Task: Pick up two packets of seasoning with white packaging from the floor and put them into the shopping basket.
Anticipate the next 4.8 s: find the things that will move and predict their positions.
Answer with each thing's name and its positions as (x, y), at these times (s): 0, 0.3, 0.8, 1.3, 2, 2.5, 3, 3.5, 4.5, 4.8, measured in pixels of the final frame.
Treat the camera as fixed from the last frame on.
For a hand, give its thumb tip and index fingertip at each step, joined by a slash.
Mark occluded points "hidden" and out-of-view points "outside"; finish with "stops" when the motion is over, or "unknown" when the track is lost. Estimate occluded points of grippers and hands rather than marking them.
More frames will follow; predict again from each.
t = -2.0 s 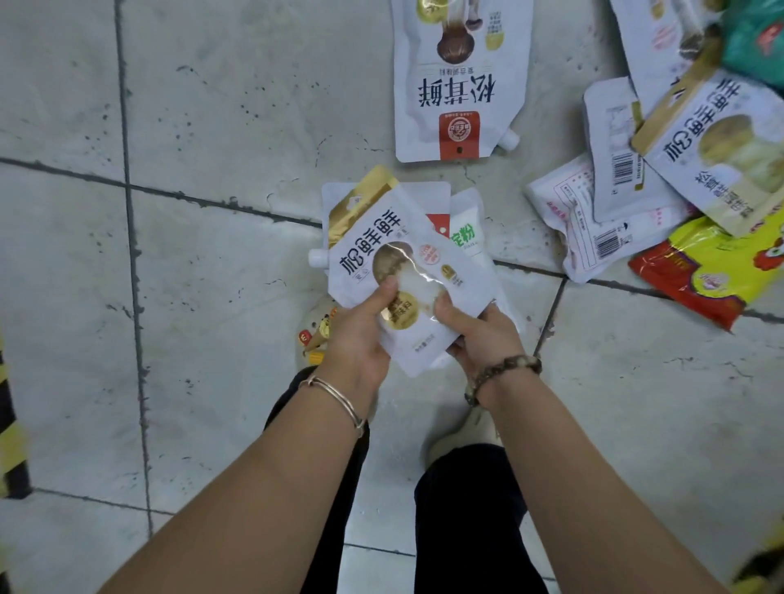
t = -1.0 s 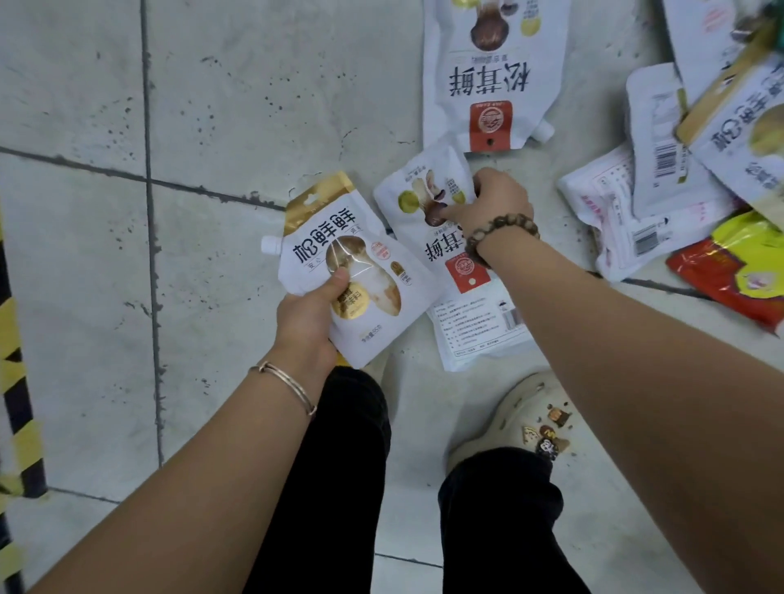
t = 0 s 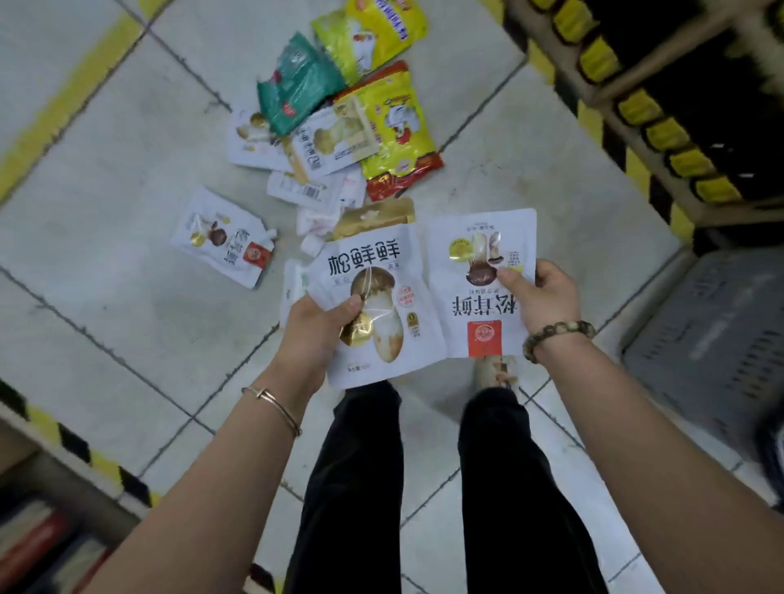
white mushroom seasoning pouch with gold top: (374, 298) (543, 308) outside outside outside outside stops
white spouted pouch with red label: (480, 282) (651, 317) outside outside outside outside stops
white corn starch bag with green lettering: (294, 288) (294, 288) (294, 288) (294, 288) (294, 288) (294, 288) (294, 288) (294, 288) (294, 288) (323, 292)
left hand: (358, 298)/(361, 283) (537, 304)/(550, 295) outside outside outside outside outside (691, 260)/(674, 220) (339, 307)/(320, 321) (325, 291)/(290, 315)
right hand: (499, 269)/(507, 270) (693, 313)/(707, 315) outside outside outside outside outside (747, 271)/outside (338, 251)/(324, 231) (271, 233)/(272, 212)

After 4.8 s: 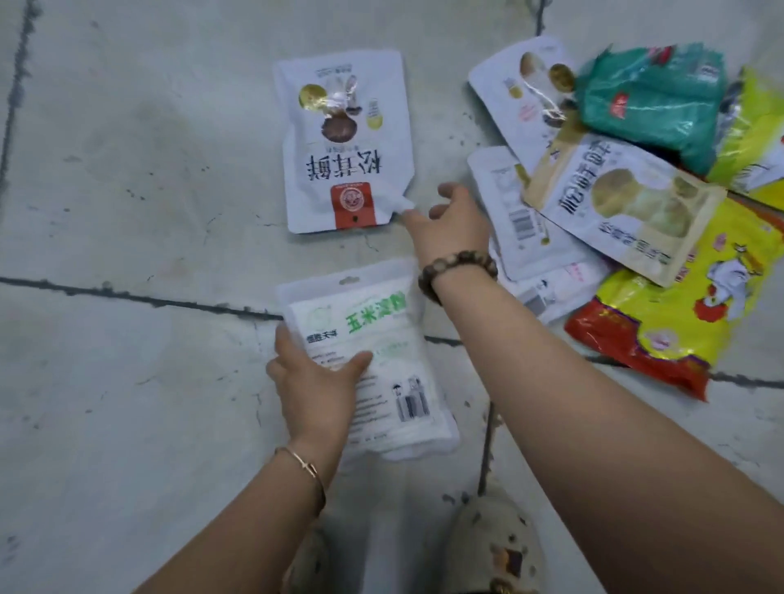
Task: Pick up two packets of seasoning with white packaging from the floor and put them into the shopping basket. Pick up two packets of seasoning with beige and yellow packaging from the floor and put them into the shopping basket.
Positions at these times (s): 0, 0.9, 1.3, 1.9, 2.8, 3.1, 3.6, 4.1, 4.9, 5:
white corn starch bag with green lettering: (370, 361) (362, 335) (457, 326) (728, 522) hidden hidden hidden hidden hidden hidden
white spouted pouch with red label: (343, 141) (379, 138) (711, 167) outside hidden hidden hidden hidden hidden hidden
left hand: (368, 351)/(285, 323) (345, 308)/(336, 299) (448, 302)/(444, 284) (766, 519)/(774, 471) unknown
right hand: (409, 205)/(440, 185) (422, 126)/(434, 128) (748, 208)/(776, 169) outside unknown

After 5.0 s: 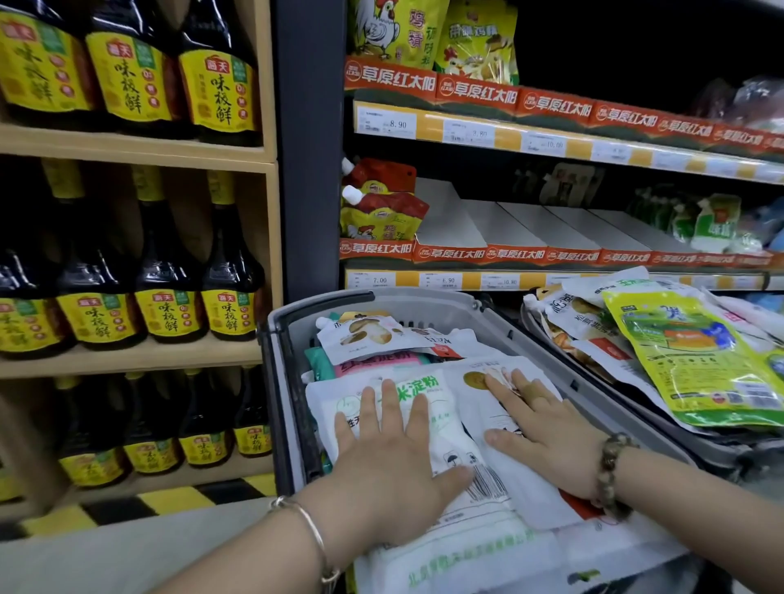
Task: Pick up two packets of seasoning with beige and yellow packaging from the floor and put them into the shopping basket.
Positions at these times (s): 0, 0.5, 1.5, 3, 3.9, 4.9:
left hand: (467, 463)/(417, 387) (380, 409)/(353, 339) unknown
right hand: (482, 434)/(484, 371) (390, 405)/(399, 334) unknown

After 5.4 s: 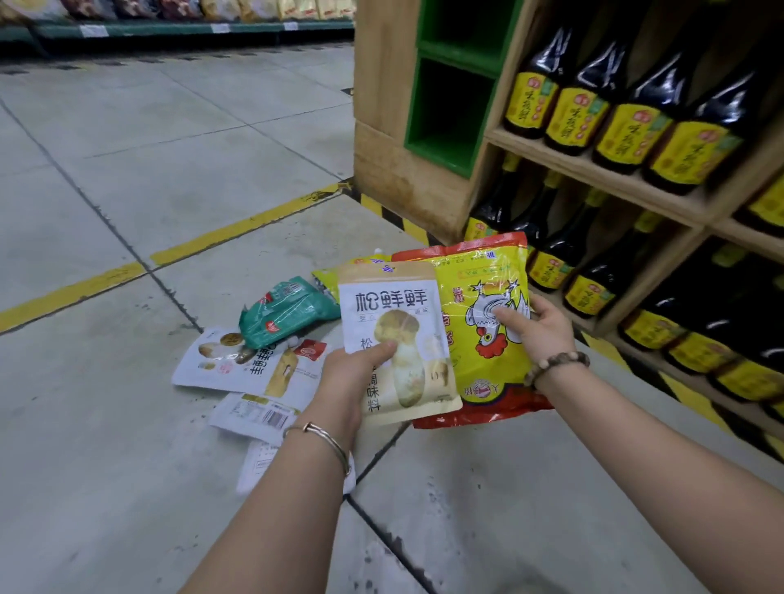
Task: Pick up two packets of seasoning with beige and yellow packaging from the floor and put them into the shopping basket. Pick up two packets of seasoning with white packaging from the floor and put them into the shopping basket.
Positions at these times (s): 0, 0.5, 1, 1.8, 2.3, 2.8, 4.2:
beige mushroom seasoning packet: (398, 343) (582, 342) outside hidden outside outside outside
yellow chicken seasoning bag with red edges: (480, 333) (694, 362) outside hidden outside outside outside
left hand: (394, 345)/(390, 342) (580, 342)/(566, 334) outside outside outside outside outside
right hand: (490, 308)/(501, 292) (745, 325)/(767, 306) outside unknown

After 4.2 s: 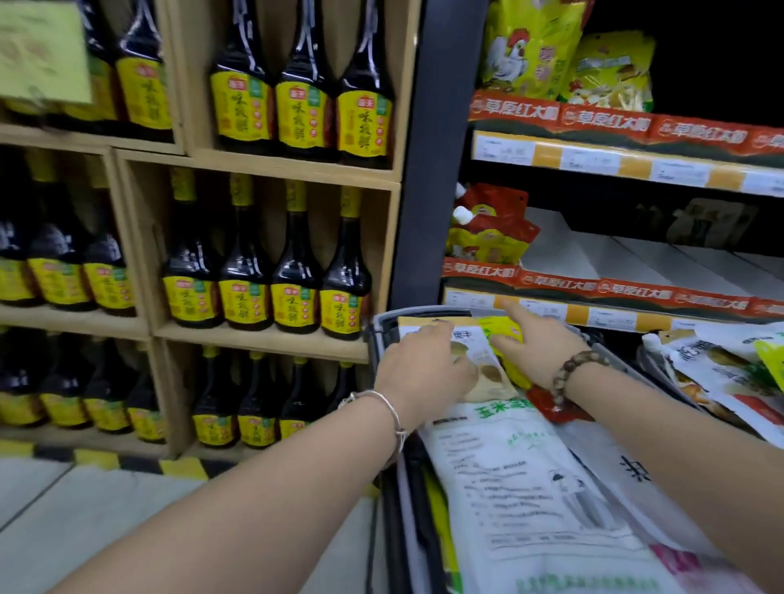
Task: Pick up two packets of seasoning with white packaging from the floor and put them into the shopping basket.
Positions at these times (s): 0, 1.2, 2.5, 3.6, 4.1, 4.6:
left hand: (463, 351)/(454, 327) outside unknown
right hand: (489, 330)/(497, 290) outside outside outside outside outside

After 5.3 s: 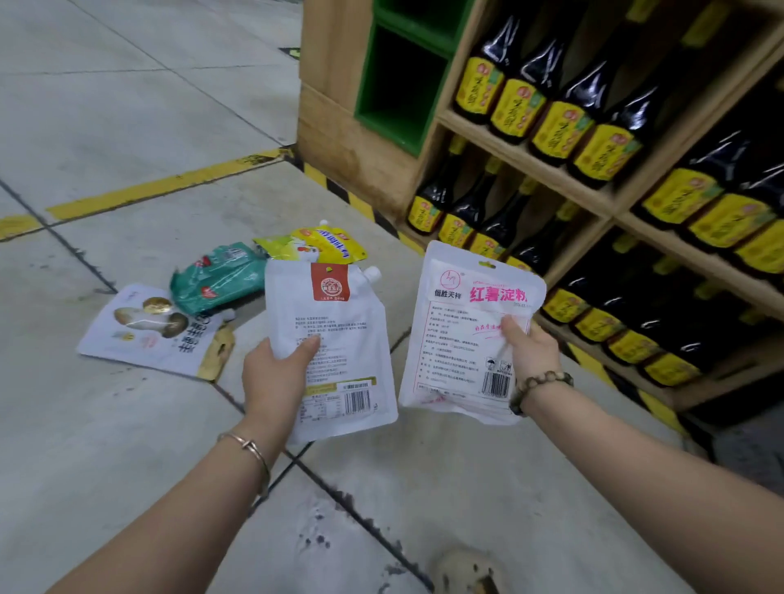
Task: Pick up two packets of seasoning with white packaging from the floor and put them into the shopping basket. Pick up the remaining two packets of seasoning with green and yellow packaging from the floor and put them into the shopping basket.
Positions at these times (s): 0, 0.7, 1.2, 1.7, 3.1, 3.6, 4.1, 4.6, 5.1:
white spouted pouch with red label and barcode: (331, 349) (530, 347) outside outside outside outside outside hidden hidden
white starch bag with pink lettering: (469, 337) (702, 372) outside outside outside outside outside hidden hidden
left hand: (320, 335)/(313, 331) (512, 325)/(518, 323) outside outside outside outside outside (563, 257)/(558, 229) (286, 264)/(279, 243)
right hand: (508, 318)/(502, 317) (721, 346)/(701, 349) outside outside outside outside outside (598, 266)/(598, 242) (356, 257)/(355, 239)

